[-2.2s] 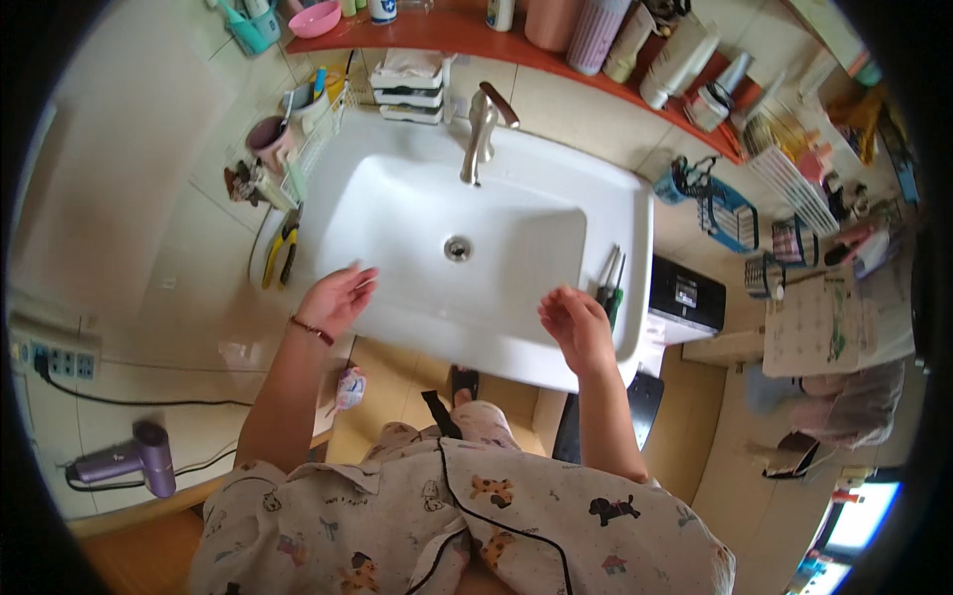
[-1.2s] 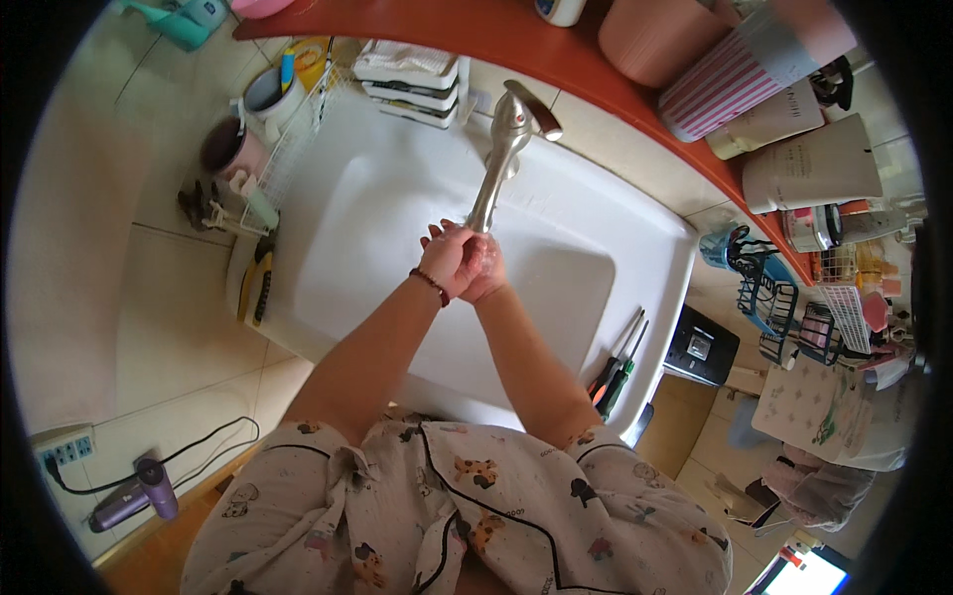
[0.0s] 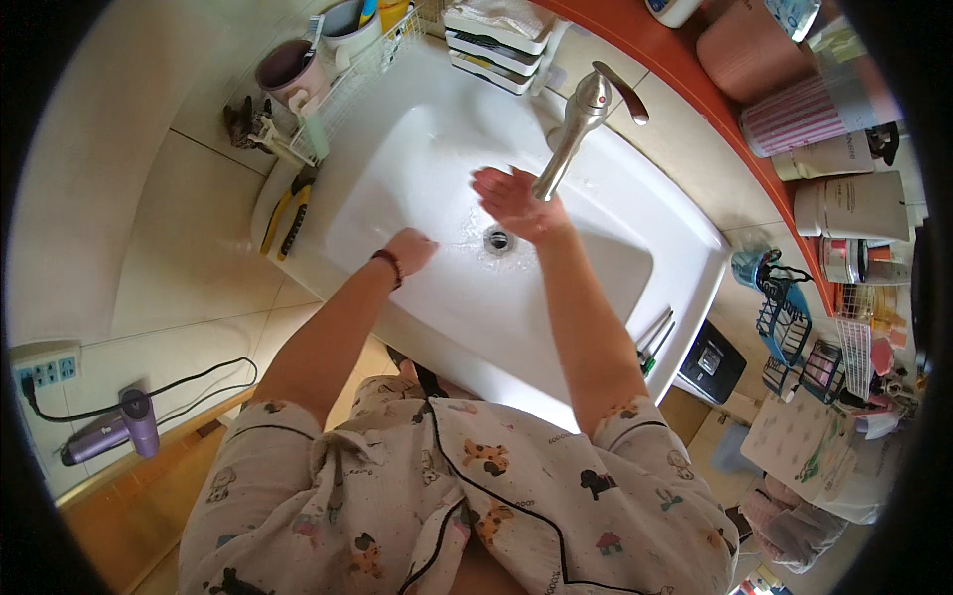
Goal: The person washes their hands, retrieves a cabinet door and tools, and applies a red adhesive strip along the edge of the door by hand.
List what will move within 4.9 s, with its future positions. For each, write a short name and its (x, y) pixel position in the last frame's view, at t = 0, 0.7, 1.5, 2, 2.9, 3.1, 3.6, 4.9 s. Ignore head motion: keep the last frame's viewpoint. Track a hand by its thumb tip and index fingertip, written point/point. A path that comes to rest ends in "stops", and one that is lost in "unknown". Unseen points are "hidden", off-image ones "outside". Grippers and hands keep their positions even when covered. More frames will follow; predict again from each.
white cabinet door with red edge: hidden hidden hidden hidden hidden (333, 268) (333, 268) (382, 280)
left hand: (436, 249)/(427, 257) (387, 243)/(393, 247) (503, 166)/(519, 171) (484, 130)/(467, 100) (475, 291)/(472, 243) (496, 293)/(497, 246) (395, 359)/(395, 339) (381, 296)/(376, 298)
right hand: (519, 172)/(487, 172) (514, 181)/(491, 179) (592, 241)/(584, 242) (558, 328)/(551, 327) (521, 292)/(514, 274) (539, 265)/(544, 252) (518, 331)/(529, 337) (543, 364)/(554, 362)

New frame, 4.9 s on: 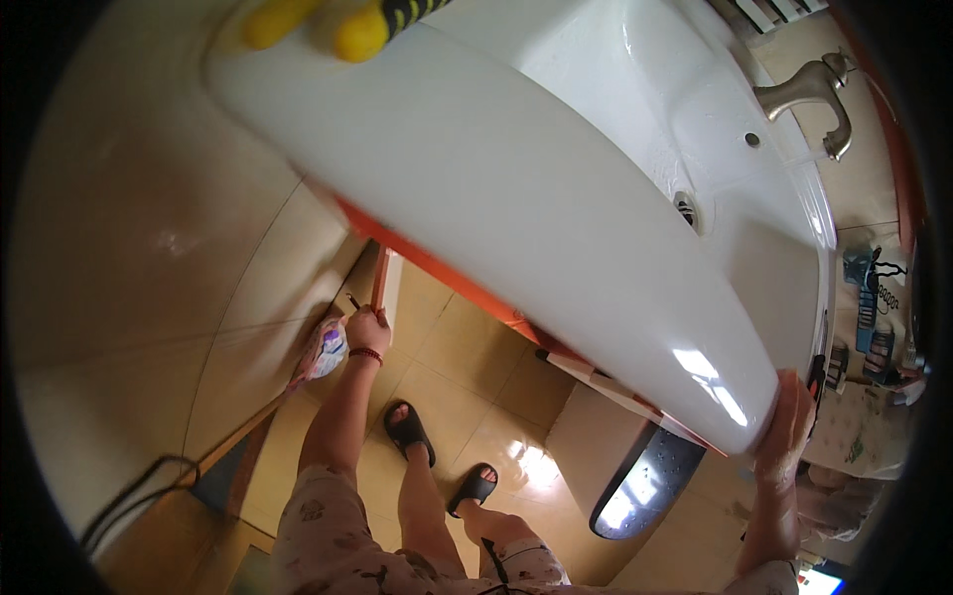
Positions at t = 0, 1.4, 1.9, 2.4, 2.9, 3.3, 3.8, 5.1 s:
white cabinet door with red edge: (386, 286) hidden hidden outside outside outside outside outside
right hand: (782, 386)/(773, 382) outside unknown

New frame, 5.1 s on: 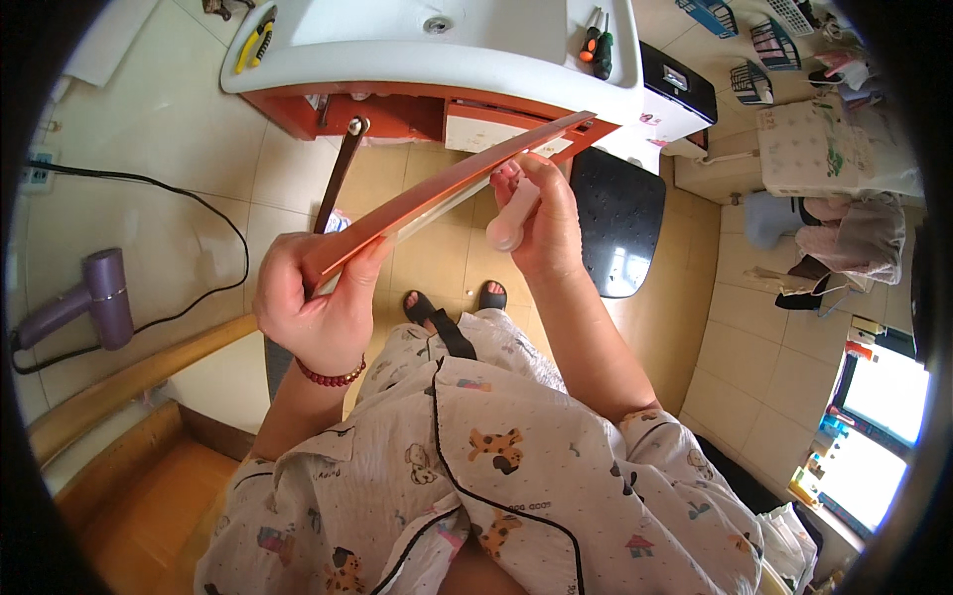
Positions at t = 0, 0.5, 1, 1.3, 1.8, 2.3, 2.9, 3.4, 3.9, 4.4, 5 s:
white cabinet door with red edge: (439, 196) (456, 211) (455, 205) (455, 219) (383, 245) (362, 260) (394, 264) (378, 248) (360, 213) (361, 231) (464, 298)
white plastic safety latch strap: (512, 217) (515, 226) (522, 232) (524, 260) (498, 348) (467, 316) (551, 317) (667, 244) hidden hidden hidden
left hand: (377, 238)/(340, 242) (425, 262)/(361, 258) (403, 228)/(364, 239) (381, 208)/(356, 216) (343, 247)/(332, 249) (316, 269)/(307, 269) (343, 275)/(325, 282) (317, 246)/(295, 249) (279, 243)/(241, 286) (292, 257)/(255, 296) (408, 338)/(381, 350)
right hand: (526, 158)/(519, 158) (532, 172)/(517, 173) (531, 172)/(517, 173) (529, 204)/(522, 205) (485, 320)/(488, 324) (470, 303)/(475, 302) (551, 294)/(538, 288) (670, 237)/(666, 237) (744, 149)/(742, 149) (723, 198)/(721, 193) (688, 384)/(688, 391)

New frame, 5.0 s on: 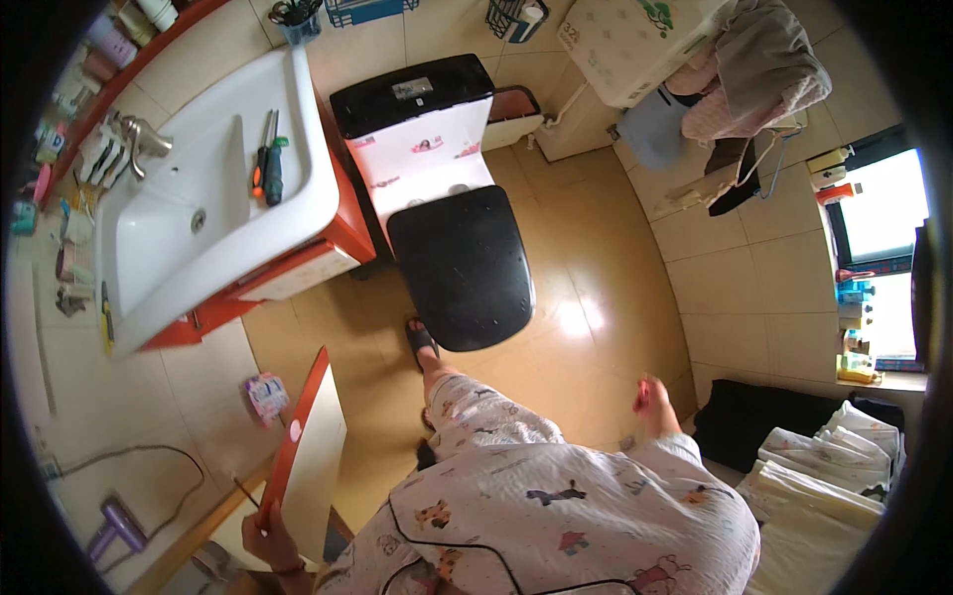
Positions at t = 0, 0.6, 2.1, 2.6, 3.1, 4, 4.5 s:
white cabinet door with red edge: (308, 454) (475, 395) hidden (504, 356) (509, 247) (649, 288) (429, 425)
left hand: (272, 506)/(264, 518) (433, 415)/(421, 436) unknown
right hand: (644, 371)/(646, 379) (667, 294)/(666, 301) (526, 161)/(532, 162) (537, 163)/(536, 162) (555, 159)/(552, 157) (651, 238)/(643, 229) (523, 360)/(537, 313)

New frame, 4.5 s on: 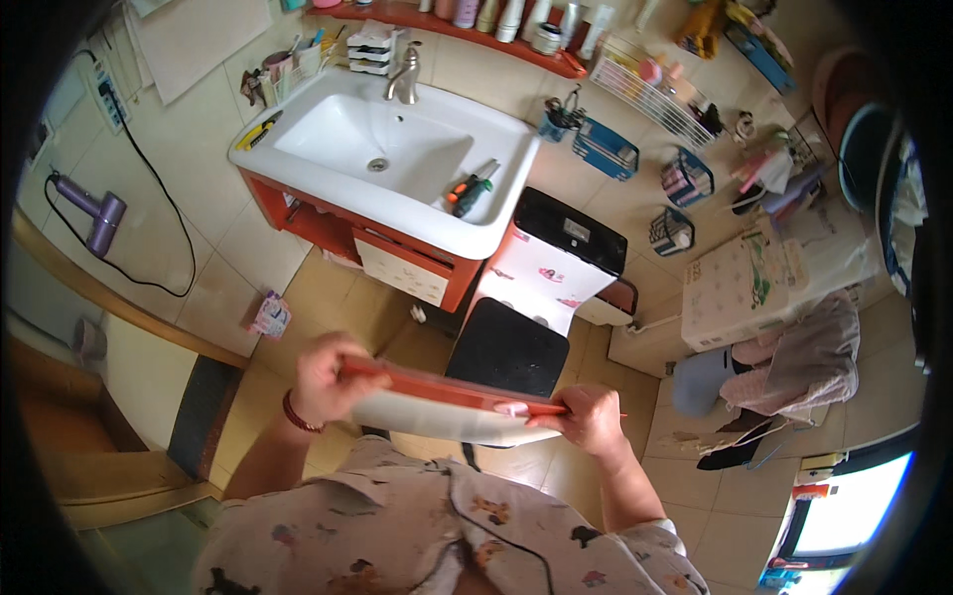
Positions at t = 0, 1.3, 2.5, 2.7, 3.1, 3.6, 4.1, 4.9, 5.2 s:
white cabinet door with red edge: (454, 409) (400, 142) (397, 179) (400, 178) (396, 167) (367, 214) (341, 224) (303, 201) (289, 185)
left hand: (387, 379)/(364, 367) (357, 29)/(371, 66) (407, 90)/(393, 103) (349, 108)/(370, 105) (338, 164)/(354, 163) (288, 221)/(306, 215) (260, 241)/(267, 231) (257, 207)/(272, 202) (258, 178)/(267, 177)
right hand: (531, 427)/(561, 407) (460, 169)/(506, 165) (413, 215)/(411, 208) (394, 209)/(396, 202) (372, 209)/(380, 201) (434, 273)/(425, 292) (333, 304)/(346, 297) (327, 252)/(330, 255) (335, 214)/(327, 225)

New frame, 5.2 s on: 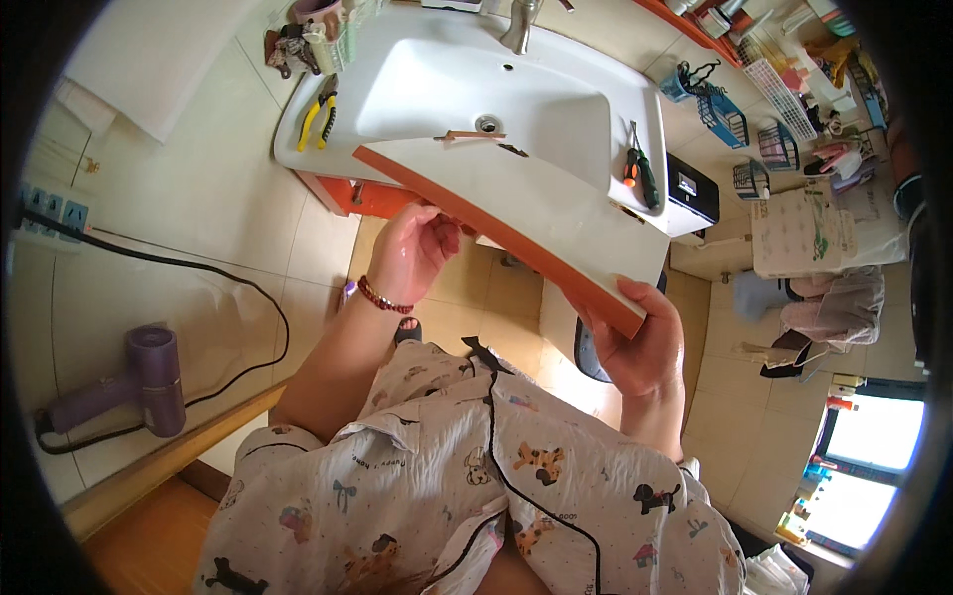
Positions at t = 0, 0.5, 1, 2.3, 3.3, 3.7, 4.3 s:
white cabinet door with red edge: (514, 223) (475, 192) (462, 178) (481, 106) (524, 73) (514, 57) (519, 44)
left hand: (429, 207)/(449, 205) (416, 197)/(424, 207) (425, 204)/(437, 204) (452, 103)/(454, 86) (517, 29)/(514, 22) (520, 31)/(517, 27) (524, 26)/(531, 28)
right hand: (628, 281)/(595, 279) (589, 286)/(648, 223) (536, 242)/(551, 218) (575, 130)/(585, 126) (548, 34)/(547, 19) (553, 34)/(553, 21) (533, 35)/(549, 24)

